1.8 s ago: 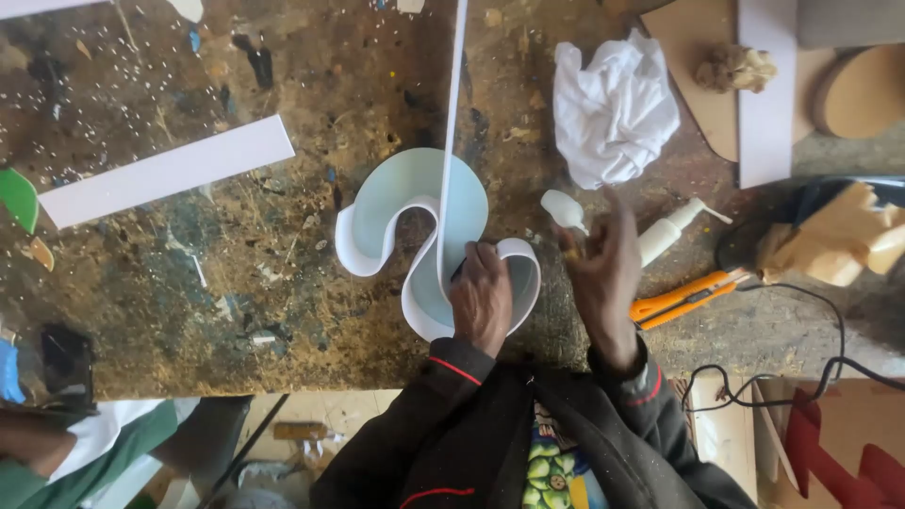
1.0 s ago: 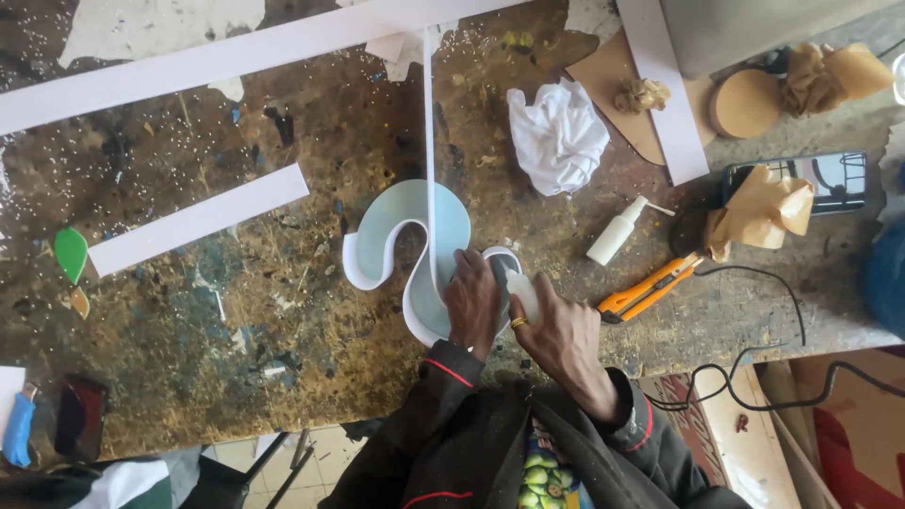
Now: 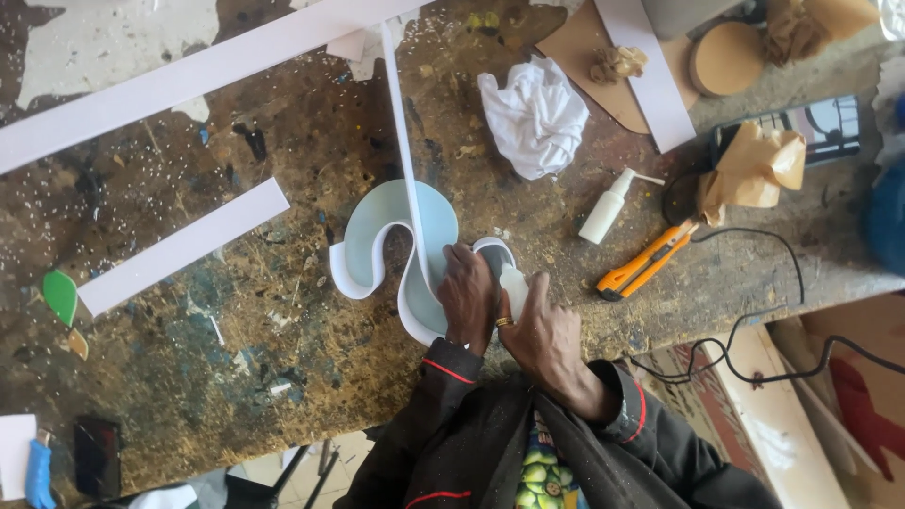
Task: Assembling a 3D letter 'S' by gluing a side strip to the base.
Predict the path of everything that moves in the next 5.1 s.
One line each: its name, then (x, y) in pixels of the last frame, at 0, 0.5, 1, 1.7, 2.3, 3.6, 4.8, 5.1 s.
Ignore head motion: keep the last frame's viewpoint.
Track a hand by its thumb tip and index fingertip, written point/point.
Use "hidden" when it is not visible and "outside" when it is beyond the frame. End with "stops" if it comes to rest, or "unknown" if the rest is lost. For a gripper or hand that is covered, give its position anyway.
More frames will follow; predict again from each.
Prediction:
translucent squeeze glue bottle: (513, 288) (529, 297) (533, 211) (544, 205) stops
white spray bottle with long nozzle: (605, 211) (605, 211) (605, 211) (545, 309) (518, 287) (586, 222) stops
right hand: (503, 293)/(524, 290) (512, 313)/(538, 300) (527, 223)/(532, 189) (529, 307)/(543, 320) (510, 279)/(527, 298) (498, 241)/(502, 245) (494, 234)/(492, 227) (494, 233)/(492, 225)

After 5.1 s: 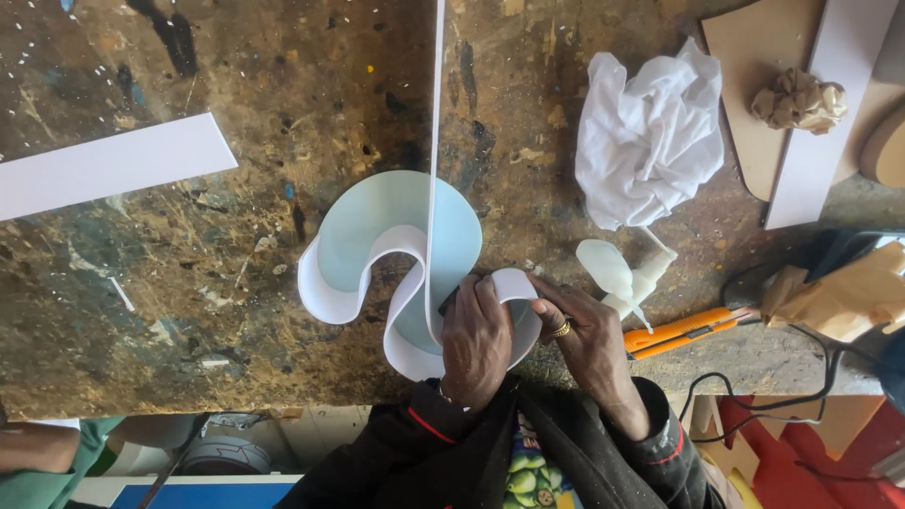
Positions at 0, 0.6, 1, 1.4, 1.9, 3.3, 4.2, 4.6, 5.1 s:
light blue letter S with white side strip: (428, 277) (428, 281) (430, 287) (429, 294) (448, 269) (447, 244) stops
left hand: (501, 286)/(487, 284) (499, 288)/(485, 288) (501, 315)/(494, 310) (494, 308)/(491, 305) (493, 293)/(493, 295) (491, 283)/(481, 293) (479, 309)/(468, 285) (471, 320)/(460, 311) (480, 312)/(469, 309)
right hand: (534, 300)/(529, 275) (529, 301)/(527, 281) (532, 301)/(541, 292) (535, 303)/(536, 290) (550, 317)/(539, 294) (508, 314)/(518, 301) (517, 297)/(517, 286) stops

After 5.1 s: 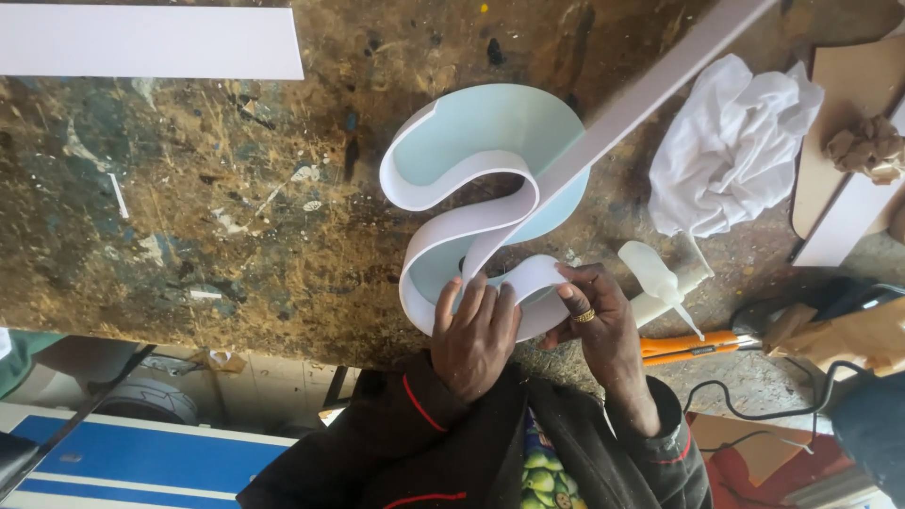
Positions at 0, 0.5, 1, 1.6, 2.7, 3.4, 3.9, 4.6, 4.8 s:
light blue letter S with white side strip: (492, 219) (491, 221) (488, 218) (487, 219) (495, 246) stops
translucent squeeze glue bottle: (648, 270) (648, 270) (648, 270) (648, 270) (566, 318) (564, 327) (560, 338) (631, 266) (631, 266)
left hand: (515, 293)/(507, 288) (511, 283)/(498, 276) (515, 281)/(501, 275) (512, 290)/(498, 291) (517, 301)/(506, 315) (519, 304)/(510, 323) (520, 300)/(507, 316) stops
right hand: (566, 285)/(559, 271) (566, 287)/(557, 263) (567, 285)/(557, 262) (605, 311)/(617, 311) (554, 331)/(584, 320) (554, 344)/(577, 326) (543, 343)/(574, 339) (629, 283)/(661, 276) (664, 294)/(687, 300)

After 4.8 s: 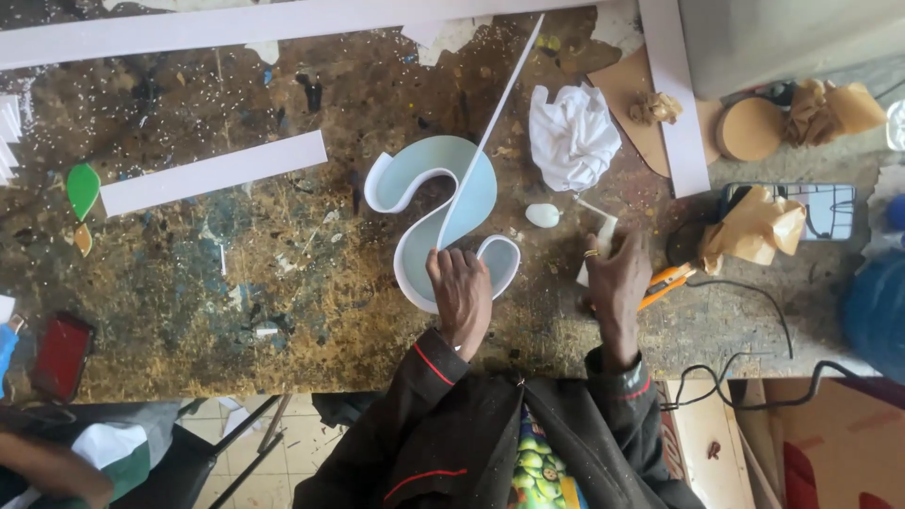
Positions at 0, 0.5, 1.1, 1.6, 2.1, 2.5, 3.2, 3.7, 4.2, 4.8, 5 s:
light blue letter S with white side strip: (448, 223) (447, 226) (448, 224) (447, 224) (447, 218) (474, 207) stops
white spray bottle with long nozzle: (598, 250) (550, 292) (529, 278) (577, 276) (572, 221) stops
left hand: (478, 258)/(471, 270) (476, 261)/(470, 271) (476, 260)/(472, 274) (475, 261)/(470, 272) (476, 259)/(469, 264) (479, 259)/(471, 249) (484, 256)/(475, 250) stops
right hand: (591, 241)/(612, 243) (547, 283)/(542, 303) (530, 269)/(530, 263) (583, 263)/(583, 254) (511, 264)/(510, 270) (512, 278)/(506, 273) (509, 235)/(514, 246) (511, 238)/(513, 244) (503, 249)/(500, 226) (509, 251)/(501, 250) (517, 255)/(509, 255)

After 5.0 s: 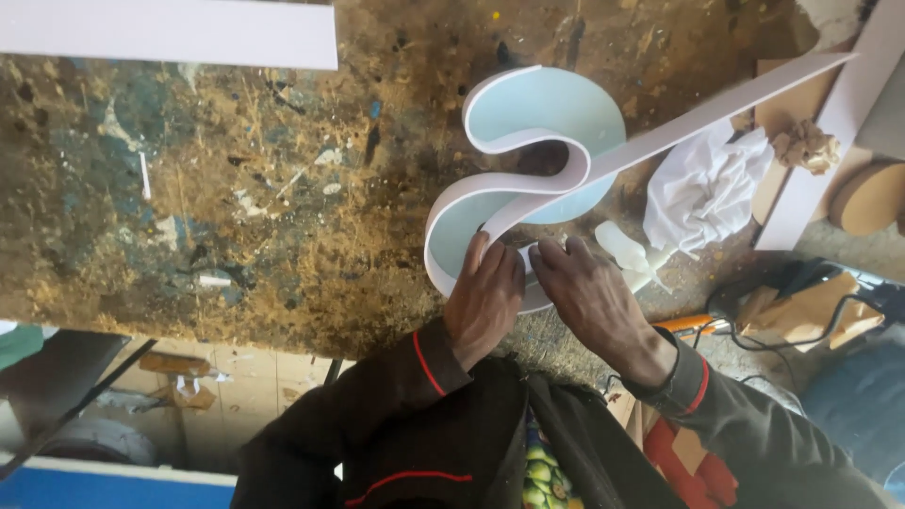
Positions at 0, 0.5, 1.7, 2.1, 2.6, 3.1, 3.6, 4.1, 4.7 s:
left hand: (510, 278)/(514, 260) (499, 247)/(476, 228) (495, 234)/(500, 210) (502, 262)/(512, 252) (480, 271)/(495, 257) (493, 282)/(499, 258) (486, 278)/(497, 255) (487, 275)/(498, 254) (475, 262)/(486, 243)
right hand: (556, 275)/(546, 270) (560, 277)/(543, 265) (536, 260)/(516, 249) (540, 263)/(525, 256) (536, 261)/(515, 247) (539, 259)/(519, 249) (538, 261)/(522, 229) (555, 270)/(530, 251) (625, 322)/(645, 320)

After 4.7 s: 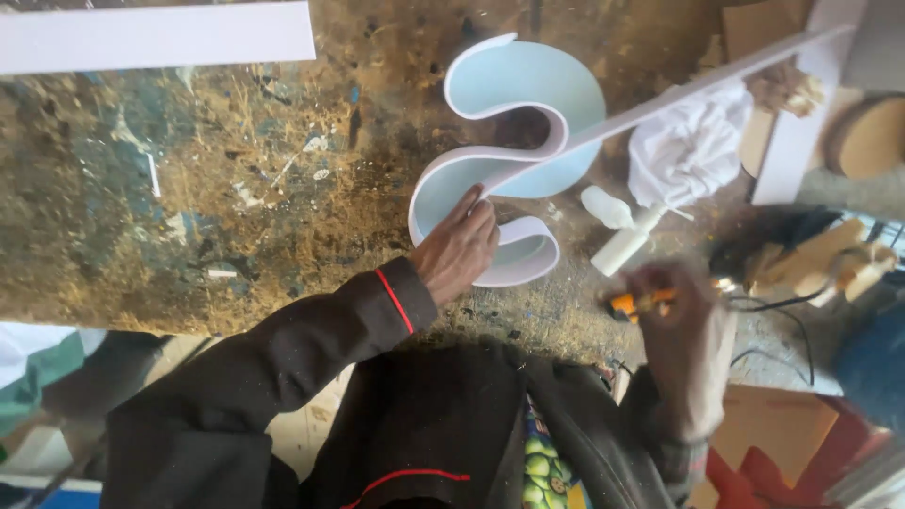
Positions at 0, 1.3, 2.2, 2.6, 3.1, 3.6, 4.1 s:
translucent squeeze glue bottle: (607, 208) (526, 284) (533, 279) (607, 306) (610, 204) stops
white spray bottle with long nozzle: (626, 242) (626, 242) (626, 242) (626, 242) (637, 238) (565, 307) (535, 306)
left hand: (471, 240)/(480, 220) (486, 222)/(484, 219) stops
right hand: (618, 277)/(639, 275) (514, 296)/(536, 287) (525, 291)/(542, 283) (614, 303)/(614, 323) (631, 248)/(675, 249) (556, 336)/(550, 322) (527, 306)/(532, 331)

